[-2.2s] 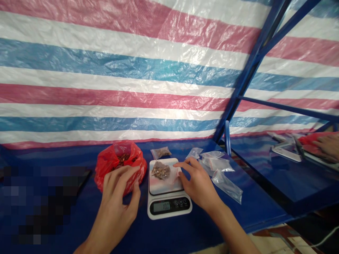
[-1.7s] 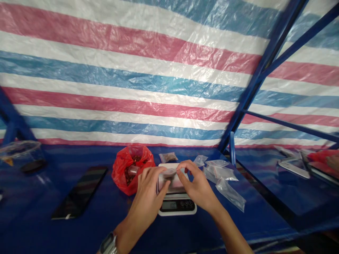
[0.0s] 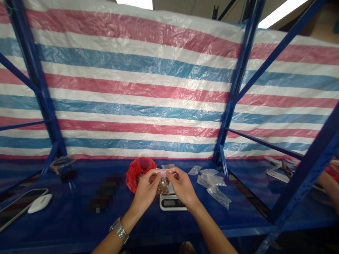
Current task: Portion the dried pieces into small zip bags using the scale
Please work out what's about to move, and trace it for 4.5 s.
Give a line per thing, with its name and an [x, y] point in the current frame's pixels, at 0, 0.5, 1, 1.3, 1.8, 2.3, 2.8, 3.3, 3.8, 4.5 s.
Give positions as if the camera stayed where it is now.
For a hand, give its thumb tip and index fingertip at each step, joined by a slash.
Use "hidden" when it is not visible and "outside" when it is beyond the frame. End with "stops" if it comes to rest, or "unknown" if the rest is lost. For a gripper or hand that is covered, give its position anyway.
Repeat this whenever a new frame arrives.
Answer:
small clear zip bag: [164, 183] [161, 186] [169, 178] [173, 173] [177, 167] stops
small clear zip bag: [194, 170] [194, 170] [194, 170] [194, 170] [194, 170] [194, 172] [165, 174] [152, 181] [132, 173] [128, 174]
left hand: [164, 173]/[164, 174] [164, 174]/[164, 176] [157, 169]/[161, 166] [152, 172]/[156, 168] [156, 184]/[162, 180] [162, 185]/[169, 183] [171, 191]/[164, 171] [156, 186]/[154, 171] [136, 175]/[130, 171] [129, 177]/[130, 174]
right hand: [166, 171]/[165, 176] [163, 174]/[162, 175] [171, 167]/[169, 169] [187, 156]/[186, 157] [186, 154]/[186, 156] [193, 173]/[191, 174] [165, 176]/[161, 172] [151, 174]/[149, 171] [141, 178]/[142, 176] [152, 171]/[149, 171]

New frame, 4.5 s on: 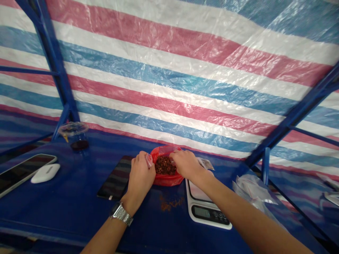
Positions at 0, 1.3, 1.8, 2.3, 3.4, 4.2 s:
small clear zip bag: [149, 160] [141, 164] [149, 160] [161, 164] [155, 176] [156, 175]
small clear scoop cup: hidden [167, 170] [173, 161] [180, 158] hidden [170, 168]
red plastic bag of dried pieces: [167, 167] [163, 170] [167, 171] [172, 171] stops
left hand: [148, 163]/[150, 160] [144, 162]/[143, 159] [157, 161]/[154, 158] [166, 161]/[164, 157] [162, 173]/[157, 178] [162, 175]/[159, 175]
right hand: [178, 162]/[173, 161] [170, 171]/[162, 167] [170, 164]/[165, 157] [182, 162]/[180, 154] [173, 164]/[164, 161] [176, 172]/[163, 172]

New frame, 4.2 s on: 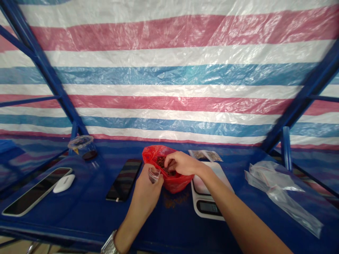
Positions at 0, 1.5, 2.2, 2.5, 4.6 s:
small clear zip bag: [154, 175] [155, 169] [150, 170] [148, 170] [156, 161]
small clear scoop cup: [171, 166] [161, 157] [168, 164] [165, 163] [173, 158]
left hand: [161, 174]/[158, 174] [162, 166]/[158, 165] unknown
right hand: [178, 169]/[164, 170] [168, 158]/[157, 159] [172, 168]/[161, 166] [170, 167]/[160, 167] [169, 164]/[166, 152]

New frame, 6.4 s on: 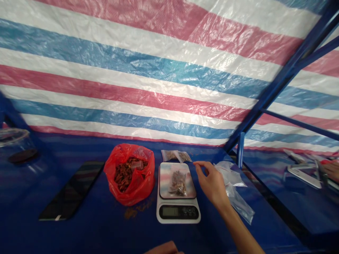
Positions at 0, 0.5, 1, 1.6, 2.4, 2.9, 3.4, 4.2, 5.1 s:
small clear zip bag: [179, 183] [179, 183] [178, 181] [159, 175] [131, 175] [156, 174] [175, 182] stops
right hand: [197, 164]/[193, 164] [192, 165]/[188, 164] [186, 164]/[183, 166] [159, 158]/[158, 155] [130, 174]/[125, 170] [164, 169]/[166, 169] [188, 163]/[186, 157] [175, 157]/[172, 154] [181, 163]/[181, 160]

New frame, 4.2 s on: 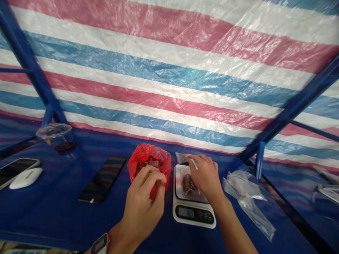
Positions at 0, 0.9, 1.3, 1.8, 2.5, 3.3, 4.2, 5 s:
small clear zip bag: [189, 183] [189, 183] [190, 183] [175, 178] [153, 171] [160, 167] [191, 179] [191, 179]
left hand: [157, 179]/[165, 185] [165, 178]/[170, 179] [174, 184]/[181, 182] [172, 178]/[171, 173] [154, 174]/[155, 174] [158, 173]/[157, 164] [172, 184]/[171, 174] [169, 184]/[170, 176]
right hand: [191, 159]/[187, 156] [197, 166]/[196, 164] [196, 166]/[195, 168] [177, 159]/[175, 160] [151, 156]/[149, 158] [163, 156]/[162, 157] [205, 163]/[201, 162] [203, 162]/[199, 164]

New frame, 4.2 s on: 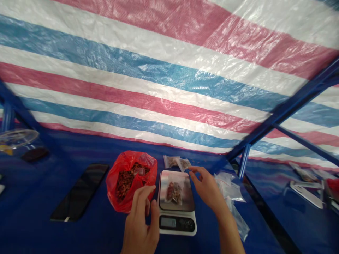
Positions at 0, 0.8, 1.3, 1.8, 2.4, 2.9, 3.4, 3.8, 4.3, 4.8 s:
small clear zip bag: [174, 192] [174, 192] [174, 192] [175, 182] [174, 184] [170, 184] [171, 185] [172, 183] [194, 164] [194, 164]
left hand: [153, 200]/[154, 188] [150, 201]/[153, 191] [157, 203]/[162, 195] [175, 172]/[171, 166] [172, 175]/[173, 173] [170, 174]/[171, 175] [172, 174]/[173, 175] [171, 175]/[173, 176] [157, 168]/[159, 166] [162, 177]/[168, 179]
right hand: [191, 171]/[187, 168] [189, 171]/[185, 171] [184, 172]/[182, 166] [180, 169]/[182, 162] [181, 172]/[181, 162] [176, 172]/[179, 158] [174, 174]/[174, 160] [176, 173]/[178, 159] [190, 165]/[188, 161] [183, 167]/[180, 163]

